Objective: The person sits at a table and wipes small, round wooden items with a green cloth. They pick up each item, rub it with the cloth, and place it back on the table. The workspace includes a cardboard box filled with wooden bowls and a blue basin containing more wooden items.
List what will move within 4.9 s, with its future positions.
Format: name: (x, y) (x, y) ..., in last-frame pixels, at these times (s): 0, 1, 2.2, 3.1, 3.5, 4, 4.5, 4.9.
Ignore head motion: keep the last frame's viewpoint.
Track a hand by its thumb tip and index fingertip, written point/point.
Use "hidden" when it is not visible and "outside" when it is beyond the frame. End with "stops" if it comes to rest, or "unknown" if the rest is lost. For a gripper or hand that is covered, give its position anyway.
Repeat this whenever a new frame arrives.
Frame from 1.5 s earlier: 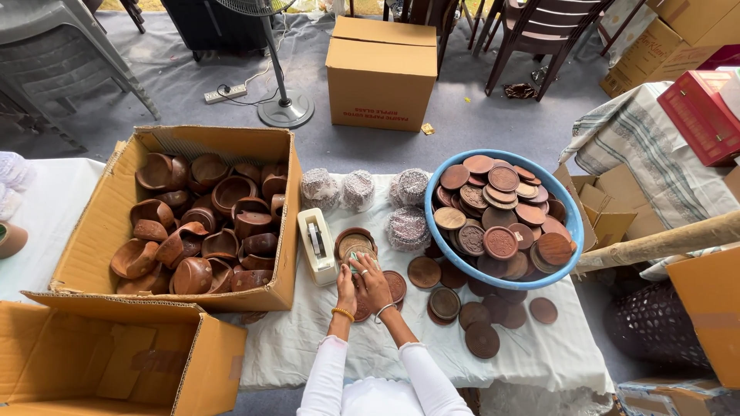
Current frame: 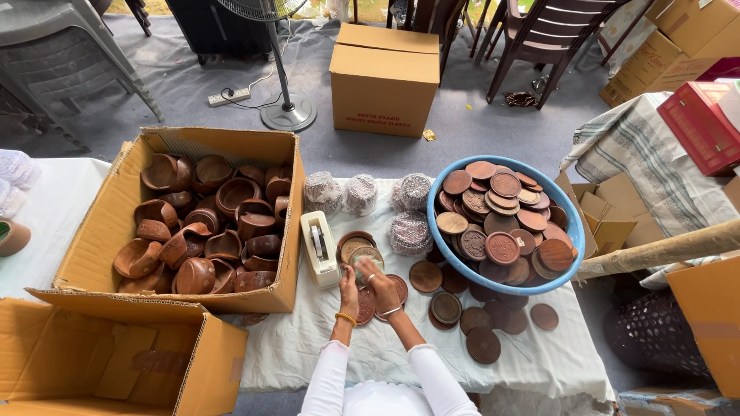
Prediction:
small green cloth: (364, 270) (365, 259) (377, 267) (380, 261) (376, 258) (387, 268) (390, 259) (385, 259)
left hand: (349, 265)/(361, 262) (353, 264)/(365, 260) (360, 270)/(363, 263) (362, 258)/(361, 253) (362, 257)/(368, 257) (354, 260)/(359, 256) (370, 269)/(365, 263) (374, 270)/(369, 258)
right hand: (369, 275)/(363, 258) (362, 271)/(357, 253) (379, 256)/(382, 254) (379, 253)/(383, 247) (368, 257)/(366, 242) (387, 255)/(385, 263) (386, 253)/(390, 247) (378, 256)/(377, 249)

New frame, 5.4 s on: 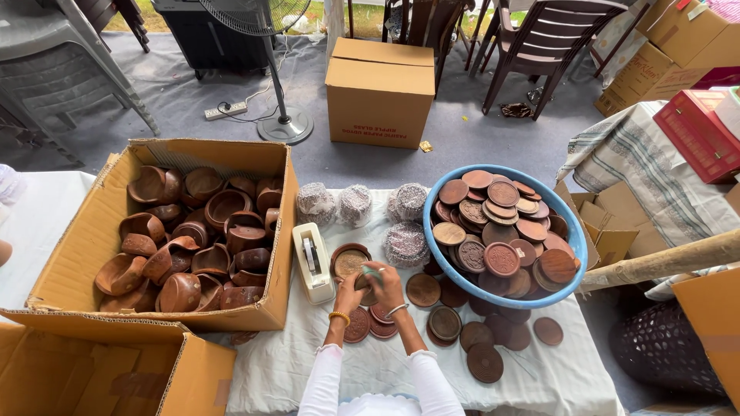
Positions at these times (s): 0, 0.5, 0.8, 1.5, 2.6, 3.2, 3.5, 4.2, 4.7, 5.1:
round wooden coaster: (365, 283) (365, 268) (364, 271) (365, 270) (367, 268) (363, 273) (360, 272) stops
small green cloth: (371, 273) (385, 274) (383, 263) (387, 270) (383, 272) (370, 265) (380, 266) (381, 269) (367, 271) (361, 276)
left hand: (367, 287)/(361, 273) (360, 265)/(360, 259) (362, 272)/(354, 263) (356, 269)/(355, 265) (362, 271)/(352, 265) (354, 283)/(354, 261) (360, 270)/(352, 263) (358, 272)/(358, 268) (345, 271)/(356, 269) (344, 267)/(357, 266)
right hand: (368, 271)/(368, 259) (382, 266)/(383, 261) (379, 264)/(379, 254) (381, 263)/(384, 256) (387, 260)/(383, 256) (365, 267)/(361, 253) (374, 264)/(375, 253) (376, 267)/(379, 255) (363, 274)/(363, 265) (360, 283)/(357, 271)

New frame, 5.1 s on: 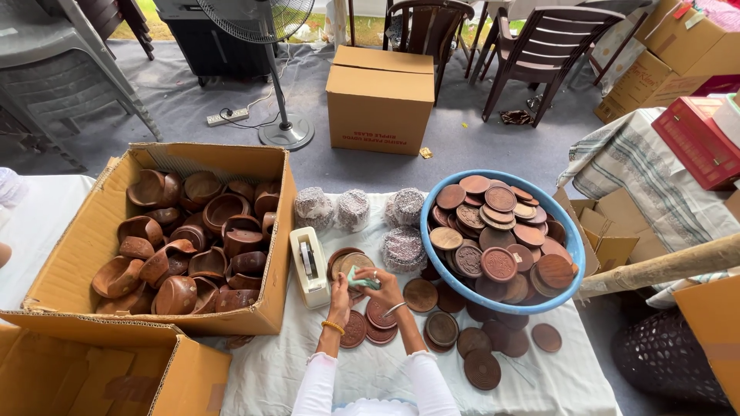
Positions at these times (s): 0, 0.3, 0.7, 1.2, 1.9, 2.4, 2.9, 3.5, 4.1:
round wooden coaster: (357, 273) (362, 276) (353, 273) (354, 274) (357, 275) (361, 279) (365, 281) stops
small green cloth: (361, 280) (378, 271) (368, 282) (366, 287) (371, 281) (362, 283) (369, 270) (382, 269) (371, 269)
left hand: (343, 271)/(357, 271) (344, 273)/(356, 271) (336, 271)/(347, 268) (336, 274)/(349, 271) (338, 273)/(353, 270) (344, 274)/(361, 274) (366, 294)/(365, 275) stops
right hand: (359, 286)/(356, 274) (371, 273)/(374, 266) (363, 290)/(360, 278) (365, 295)/(360, 282) (365, 290)/(364, 278) (359, 288)/(356, 276) (362, 275)/(364, 265) (375, 267)/(379, 261) (366, 273)/(369, 264)

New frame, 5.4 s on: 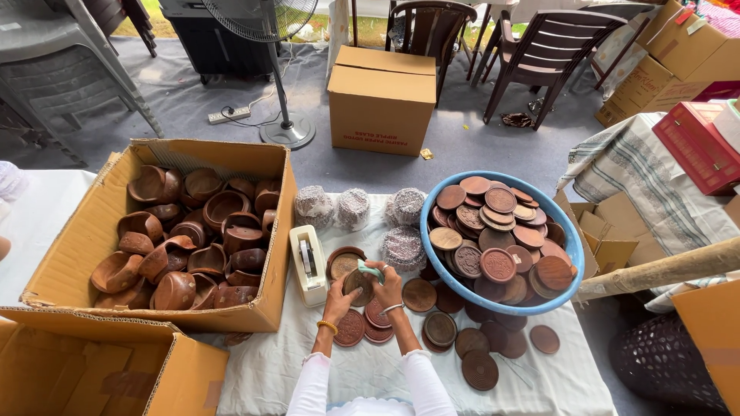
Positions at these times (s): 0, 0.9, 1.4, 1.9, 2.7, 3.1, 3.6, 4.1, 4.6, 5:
round wooden coaster: (358, 288) (358, 286) (345, 273) (349, 286) (355, 289) (352, 277) (353, 286) (347, 272) (353, 285) (344, 269)
small green cloth: (370, 270) (373, 272) (364, 287) (350, 278) (362, 272) (374, 274) (361, 275) (367, 283) (369, 273) (368, 282)
left hand: (362, 290)/(356, 272) (360, 286)/(355, 273) (346, 275)/(340, 266) (350, 295)/(350, 282) (359, 292)/(356, 279) (355, 282)/(351, 275) (362, 293)/(357, 282) (346, 273)/(344, 268) (349, 278)/(354, 274) (342, 275)/(337, 268)
right hand: (365, 274)/(365, 264) (367, 272)/(371, 263) (359, 279)/(359, 286) (347, 288)/(343, 269) (364, 272)/(359, 259) (367, 271)/(368, 257) (362, 282)/(348, 270) (362, 274)/(367, 260) stops

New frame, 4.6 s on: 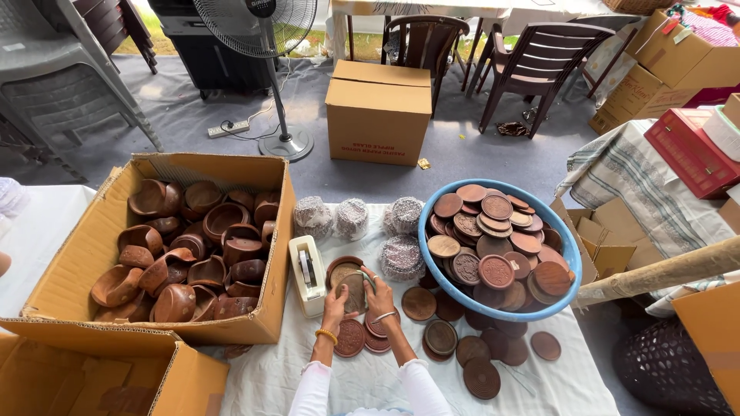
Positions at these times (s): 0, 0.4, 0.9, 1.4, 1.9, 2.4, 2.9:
round wooden coaster: (353, 292) (344, 277) (332, 288) (343, 292) (356, 281) (353, 287) (353, 288)
small green cloth: (369, 280) (367, 289) (343, 296) (358, 278) (357, 290) (359, 284) (359, 281)
left hand: (349, 285)/(353, 281) (342, 282)/(337, 276) (305, 282)/(342, 273) (325, 280)/(350, 275) (334, 281)/(364, 277) (333, 274)/(360, 270) (344, 274)/(366, 266)
right hand: (364, 280)/(362, 265) (361, 281)/(364, 269) (339, 302)/(332, 284) (353, 283)/(354, 275) (351, 307)/(340, 289) (359, 291)/(359, 273) (359, 288)/(358, 268)

